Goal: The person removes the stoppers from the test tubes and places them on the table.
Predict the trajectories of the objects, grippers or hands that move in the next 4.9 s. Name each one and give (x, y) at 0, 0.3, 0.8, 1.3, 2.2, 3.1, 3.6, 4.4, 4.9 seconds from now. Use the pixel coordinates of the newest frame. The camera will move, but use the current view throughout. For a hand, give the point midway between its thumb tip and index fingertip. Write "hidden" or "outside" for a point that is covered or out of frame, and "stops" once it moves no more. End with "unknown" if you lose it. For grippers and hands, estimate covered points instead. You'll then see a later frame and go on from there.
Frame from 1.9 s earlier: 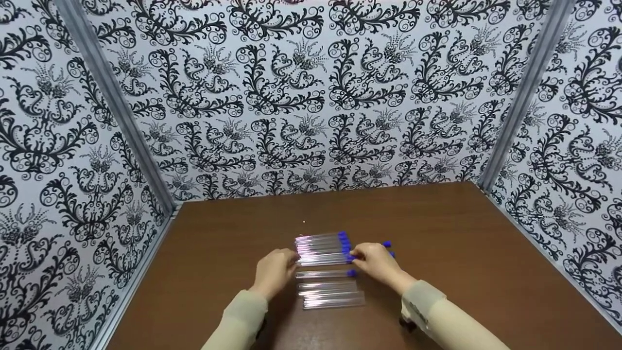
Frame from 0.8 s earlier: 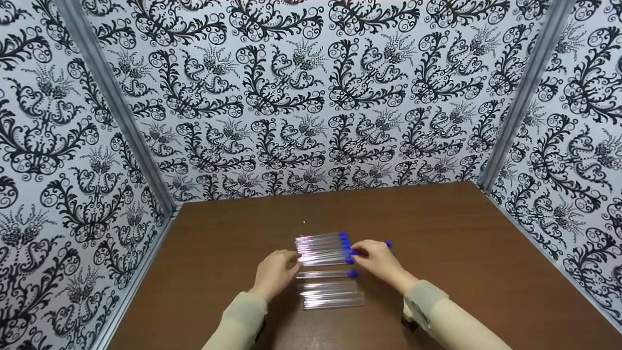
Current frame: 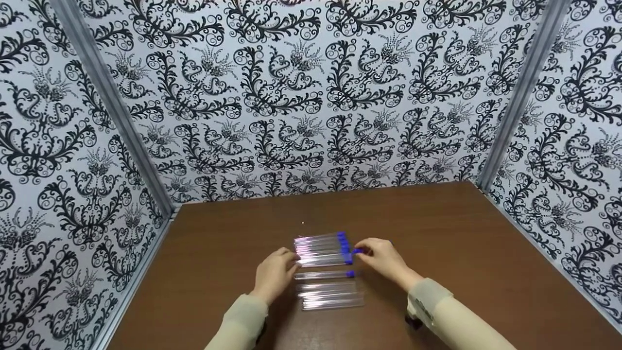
clear test tube: (322, 262) (323, 268) (324, 275) stops
blue stopper: (358, 251) (365, 249) (379, 243) (386, 245) (386, 245) (386, 245) (383, 256) stops
left hand: (302, 265) (304, 272) (303, 279) (302, 282) (302, 283) (300, 283) stops
right hand: (358, 254) (367, 252) (380, 246) (391, 248) (389, 249) (388, 250) (390, 250) (385, 251) (364, 269)

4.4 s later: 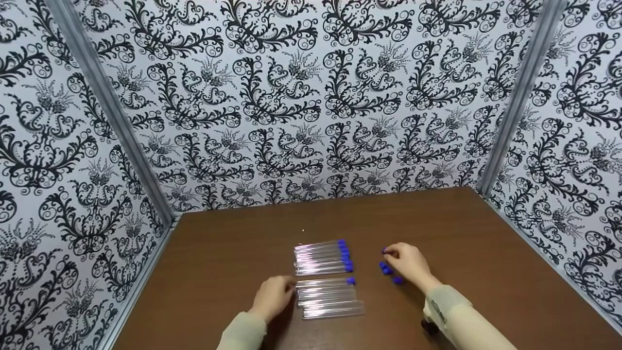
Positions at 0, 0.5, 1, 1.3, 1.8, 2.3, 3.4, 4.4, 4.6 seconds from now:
clear test tube: (325, 283) (325, 283) (324, 281) (323, 281) (323, 276) (323, 269) stops
blue stopper: (351, 281) (351, 281) (352, 280) (351, 279) (350, 273) (350, 267) stops
left hand: (298, 290) (298, 288) (300, 288) (300, 288) (299, 283) (298, 277) stops
right hand: (386, 258) (365, 277) (357, 282) (354, 283) (355, 277) (354, 270) stops

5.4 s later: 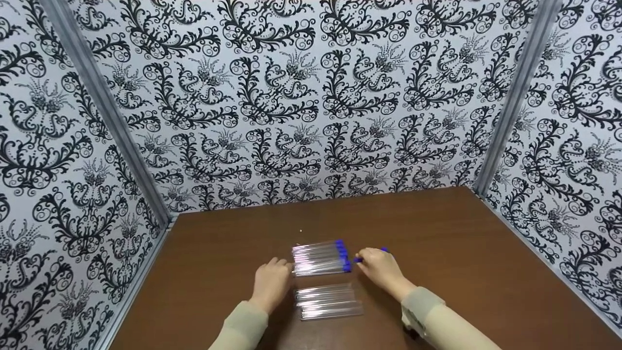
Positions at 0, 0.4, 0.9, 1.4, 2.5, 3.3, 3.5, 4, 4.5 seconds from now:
clear test tube: (320, 267) (320, 268) (320, 271) (322, 276) (321, 279) stops
blue stopper: (358, 260) (361, 255) (372, 251) (383, 251) stops
left hand: (293, 275) (296, 274) (296, 276) (298, 282) (299, 287) stops
right hand: (359, 264) (361, 257) (373, 256) (384, 254) stops

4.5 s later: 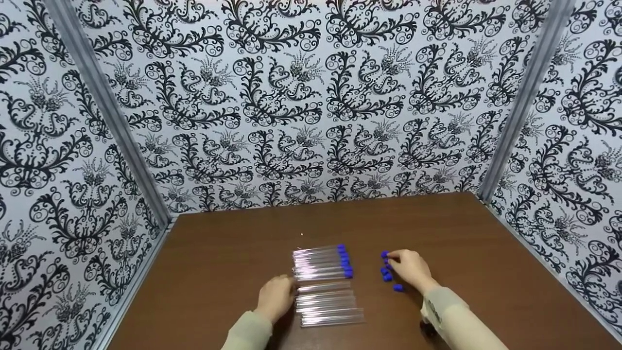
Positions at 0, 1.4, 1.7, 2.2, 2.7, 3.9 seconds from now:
blue stopper: (349, 275) (349, 275) (349, 275) (349, 276) (350, 269) (349, 262)
left hand: (298, 293) (298, 282) (300, 283) (301, 284) (299, 281) (297, 268)
right hand: (389, 261) (355, 280) (354, 280) (354, 281) (352, 274) (351, 266)

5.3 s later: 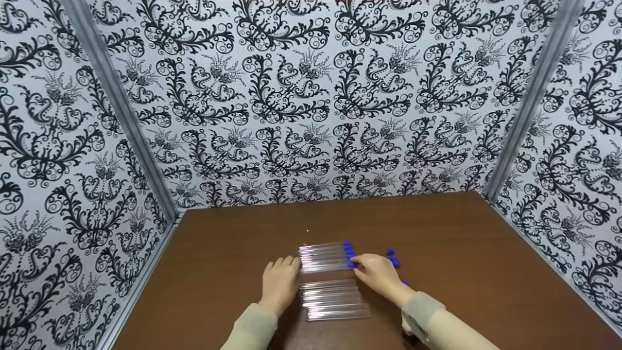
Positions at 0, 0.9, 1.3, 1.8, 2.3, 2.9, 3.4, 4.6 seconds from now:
blue stopper: (353, 264) (354, 264) (355, 263) (358, 263) (358, 263) (357, 264) (359, 262) (388, 244)
right hand: (355, 267) (358, 269) (359, 267) (361, 267) (363, 267) (361, 269) (361, 266) (390, 247)

